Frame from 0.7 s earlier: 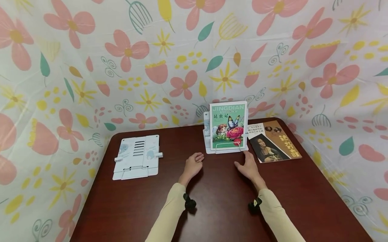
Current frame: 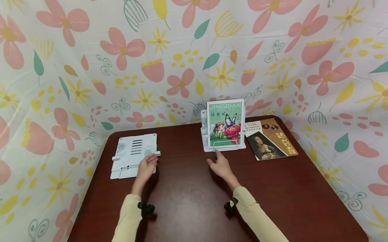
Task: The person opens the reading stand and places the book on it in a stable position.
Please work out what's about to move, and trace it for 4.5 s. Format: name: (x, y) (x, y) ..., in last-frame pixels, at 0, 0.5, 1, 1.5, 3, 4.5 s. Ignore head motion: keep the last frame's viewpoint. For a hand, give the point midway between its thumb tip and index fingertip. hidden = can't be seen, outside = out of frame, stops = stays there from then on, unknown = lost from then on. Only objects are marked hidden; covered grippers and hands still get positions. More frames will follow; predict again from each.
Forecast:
white folding reading stand: (135, 156) (135, 156) (135, 156) (136, 155) (151, 157) (176, 166)
left hand: (163, 157) (130, 157) (115, 166) (116, 166) (134, 165) (158, 175)
right hand: (218, 155) (192, 155) (173, 159) (165, 163) (177, 165) (205, 173)

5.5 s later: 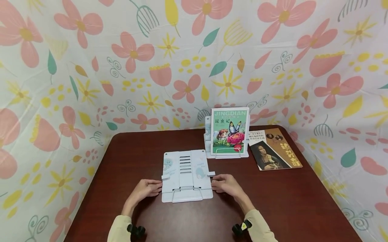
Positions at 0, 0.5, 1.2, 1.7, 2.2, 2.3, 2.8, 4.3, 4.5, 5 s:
left hand: (168, 184) (170, 185) (173, 160) stops
right hand: (219, 181) (223, 183) (211, 194) (211, 194) (212, 194) (212, 194) (211, 194) (211, 193) (216, 177) (217, 166)

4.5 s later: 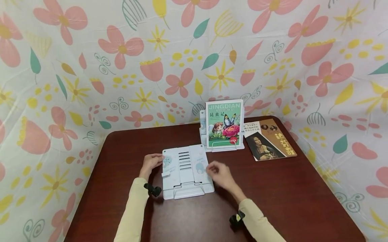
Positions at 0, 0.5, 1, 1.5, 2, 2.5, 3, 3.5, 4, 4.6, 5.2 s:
white folding reading stand: (186, 171) (186, 171) (185, 168) (185, 169) (185, 171) (185, 175) (186, 178) (186, 179) (187, 180) stops
left hand: (169, 156) (168, 154) (166, 148) (163, 149) (162, 154) (161, 163) (160, 171) (160, 174) (160, 169) (164, 160) (167, 154)
right hand: (213, 171) (214, 160) (214, 154) (215, 147) (218, 147) (219, 154) (221, 161) (222, 164) (223, 169) (224, 176) (221, 181)

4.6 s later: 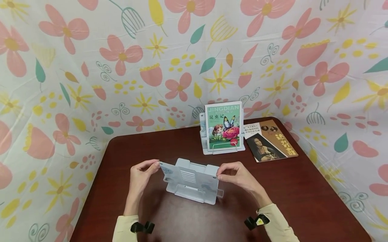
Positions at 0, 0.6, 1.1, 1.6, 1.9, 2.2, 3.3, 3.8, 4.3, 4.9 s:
left hand: (165, 162) (167, 157) (169, 153) (171, 149) (173, 148) (177, 147) (188, 152) (191, 157) stops
right hand: (224, 177) (221, 182) (217, 185) (212, 189) (208, 191) (206, 192) (193, 194) (190, 193) (189, 194) (216, 188)

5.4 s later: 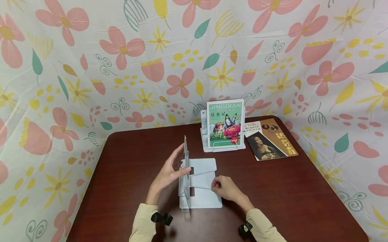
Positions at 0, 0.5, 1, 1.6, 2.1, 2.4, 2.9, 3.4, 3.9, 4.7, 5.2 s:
white folding reading stand: (191, 182) (193, 182) (195, 182) (199, 182) (201, 183) (201, 183) (201, 183) (201, 179) (201, 178) (199, 177) (195, 176)

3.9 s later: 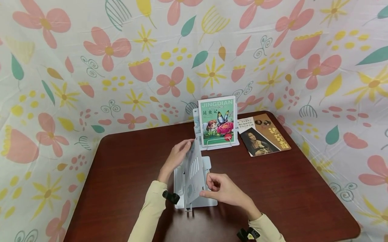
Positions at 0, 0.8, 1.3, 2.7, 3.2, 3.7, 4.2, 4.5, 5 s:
white folding reading stand: (194, 177) (191, 176) (188, 176) (187, 174) (188, 173) (188, 171) stops
left hand: (198, 141) (191, 143) (182, 145) (167, 157) (165, 160) (164, 162) (165, 162) (165, 162) (188, 167)
right hand: (213, 192) (214, 189) (214, 184) (221, 159) (220, 153) (219, 148) (218, 144) (218, 146) (238, 149)

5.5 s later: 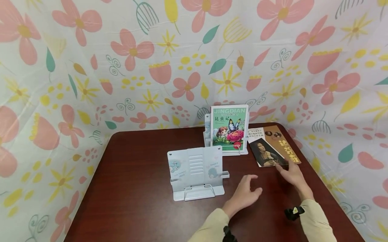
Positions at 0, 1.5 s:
brown book with portrait cover: (272, 146) (273, 159)
left hand: (265, 181) (261, 166)
right hand: (287, 161) (305, 176)

